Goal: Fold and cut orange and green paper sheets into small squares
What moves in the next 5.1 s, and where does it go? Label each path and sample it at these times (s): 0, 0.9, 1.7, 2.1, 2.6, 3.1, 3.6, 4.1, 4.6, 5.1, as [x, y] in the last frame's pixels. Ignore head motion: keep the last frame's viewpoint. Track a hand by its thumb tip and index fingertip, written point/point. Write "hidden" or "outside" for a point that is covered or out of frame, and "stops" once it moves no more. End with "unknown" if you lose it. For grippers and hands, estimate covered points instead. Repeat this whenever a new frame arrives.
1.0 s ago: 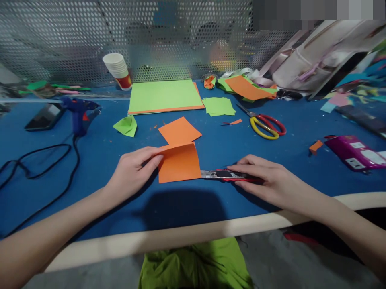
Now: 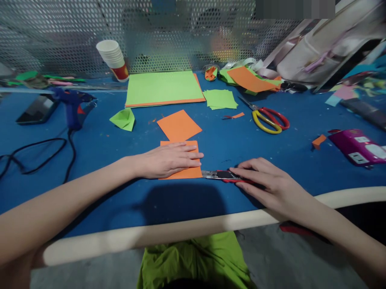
red and black utility knife: [228, 176] [228, 179] [226, 183] [224, 183] [226, 190] [225, 191] [226, 188] [220, 189] stops
small folded green paper: [123, 120] [123, 120] [123, 120] [123, 120] [123, 120] [123, 120] [123, 120] [123, 120] [125, 121] [136, 120]
left hand: [185, 167]/[200, 166] [183, 167]/[200, 167] [183, 167]/[200, 167] [183, 167]/[200, 167] [185, 163]/[198, 160] [174, 159]/[188, 159] [171, 162]/[186, 159] [174, 160]/[187, 155] [121, 115]/[120, 116] [134, 109]/[138, 103]
right hand: [242, 181]/[228, 172] [241, 185]/[227, 174] [236, 188]/[222, 178] [235, 189]/[222, 179] [235, 196]/[227, 187] [237, 195]/[227, 186] [238, 195]/[229, 184] [231, 199]/[224, 188] stops

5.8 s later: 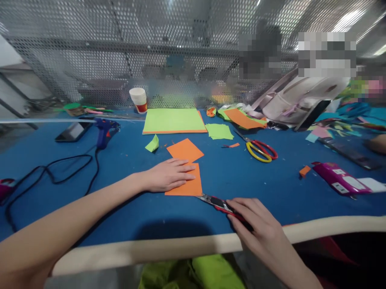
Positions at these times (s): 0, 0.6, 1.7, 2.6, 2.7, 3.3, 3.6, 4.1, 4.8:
red and black utility knife: [223, 206] [222, 210] [231, 201] [228, 206] [226, 205] [226, 205] [225, 204] [224, 204] [218, 207]
orange paper square: [184, 179] [184, 179] [192, 185] stops
left hand: [184, 183]/[194, 180] [184, 183]/[194, 179] [193, 187]/[202, 180] stops
right hand: [233, 214]/[224, 204] [232, 221]/[223, 207] [241, 211]/[233, 200] [239, 214]/[228, 203] [238, 214]/[228, 203] [238, 213]/[227, 202] [238, 212]/[226, 202] [235, 211]/[224, 202] [229, 214]/[218, 205]

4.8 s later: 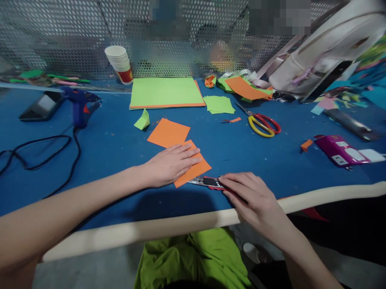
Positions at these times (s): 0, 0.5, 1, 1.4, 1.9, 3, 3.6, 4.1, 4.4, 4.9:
red and black utility knife: [215, 184] [208, 186] [210, 196] [240, 143] [246, 139] stops
orange paper square: [188, 164] [187, 164] [188, 163] [192, 164] [195, 163] [218, 109] [213, 112] [208, 105] stops
orange paper square: [169, 133] [169, 133] [169, 133] [169, 133] [177, 131] [170, 135] [169, 139] [189, 141] [190, 140] [197, 143]
left hand: [188, 166]/[199, 158] [187, 167]/[198, 159] [188, 167]/[198, 160] [188, 161]/[193, 159] [173, 126]/[174, 127] [169, 133]/[170, 118] [165, 128]/[166, 126] [185, 129]/[181, 127] [187, 130]/[181, 127] [189, 140]/[182, 139]
right hand: [227, 190]/[216, 182] [222, 192]/[212, 183] [226, 201]/[215, 193] [249, 151]/[243, 142] [204, 154]/[196, 146] [217, 115]/[223, 96] [216, 115]/[223, 96] [215, 114]/[221, 93] [208, 119]/[204, 113] [212, 112]/[214, 124]

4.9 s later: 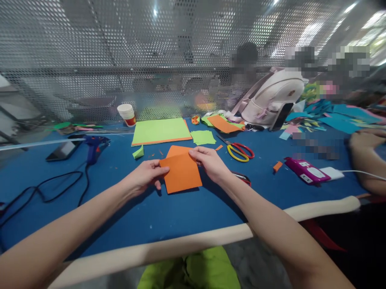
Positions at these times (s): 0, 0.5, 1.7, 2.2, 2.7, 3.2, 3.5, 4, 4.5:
red and black utility knife: [241, 178] [241, 178] hidden hidden [223, 172] [229, 177] [214, 192] [212, 193] [212, 197]
orange paper square: [181, 173] [173, 173] [171, 169] [172, 182] [170, 179] [170, 180] [170, 182] stops
left hand: [174, 171]/[171, 170] [164, 172]/[165, 169] [158, 165]/[159, 165] [156, 164]/[160, 161] [168, 179]/[168, 174] [168, 180]/[168, 176] [168, 182]/[170, 178] [168, 182]/[170, 178] [168, 182]/[182, 180]
right hand: [188, 152]/[192, 158] [183, 159]/[185, 165] [187, 171]/[190, 175] [187, 178]/[191, 185] [223, 168]/[218, 164] [234, 184]/[227, 175] [224, 196]/[214, 189] [223, 197]/[211, 191] [224, 200]/[212, 194]

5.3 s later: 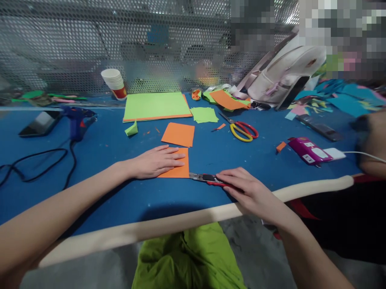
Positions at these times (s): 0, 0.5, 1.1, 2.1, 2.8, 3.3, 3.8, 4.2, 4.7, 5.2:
red and black utility knife: [213, 180] [212, 182] [211, 184] [207, 187] [199, 191] [192, 193] [188, 194] [221, 176] [222, 154] [247, 145]
orange paper square: [171, 163] [172, 163] [173, 165] [175, 170] [176, 170] [176, 170] [176, 171] [175, 171] [174, 170] [176, 175]
left hand: [171, 167]/[184, 165] [171, 167]/[184, 165] [174, 169]/[185, 166] [175, 172]/[185, 168] [175, 173]/[185, 168] [175, 173]/[185, 168] [175, 174]/[185, 169] [176, 173]/[185, 165] [168, 163]/[169, 151] [166, 170]/[172, 157]
right hand: [225, 185]/[212, 177] [224, 189]/[211, 179] [223, 190]/[209, 180] [220, 194]/[206, 185] [213, 197]/[199, 187] [207, 198]/[193, 188] [204, 199]/[189, 190] [231, 183]/[222, 172] [221, 159]/[215, 151] [174, 163]/[175, 158]

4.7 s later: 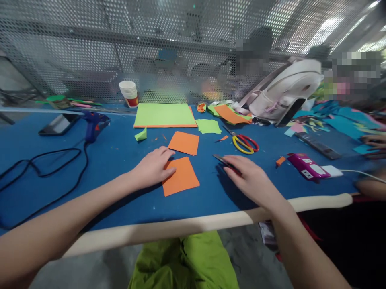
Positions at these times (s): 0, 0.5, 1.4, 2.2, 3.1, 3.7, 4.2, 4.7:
red and black utility knife: [226, 163] [249, 157] stops
orange paper square: [185, 143] [185, 143] [184, 143] [173, 137] [184, 142] [183, 147] [186, 150] [187, 150]
orange paper square: [179, 176] [181, 181] [220, 125] [212, 146] [184, 144] [183, 149] [186, 152] [186, 152]
left hand: [175, 168]/[176, 157] [172, 175]/[178, 163] [182, 144]/[179, 138] [167, 139]/[160, 126] [180, 151]/[177, 143] [176, 155]/[179, 148] [182, 157]/[182, 150] [184, 158]/[183, 151]
right hand: [225, 168]/[219, 160] [180, 169]/[180, 164] [225, 131]/[225, 128] [225, 146]/[222, 141] [193, 146]/[191, 140] [190, 151]/[187, 147] [202, 136]/[197, 145] [199, 138]/[197, 148]

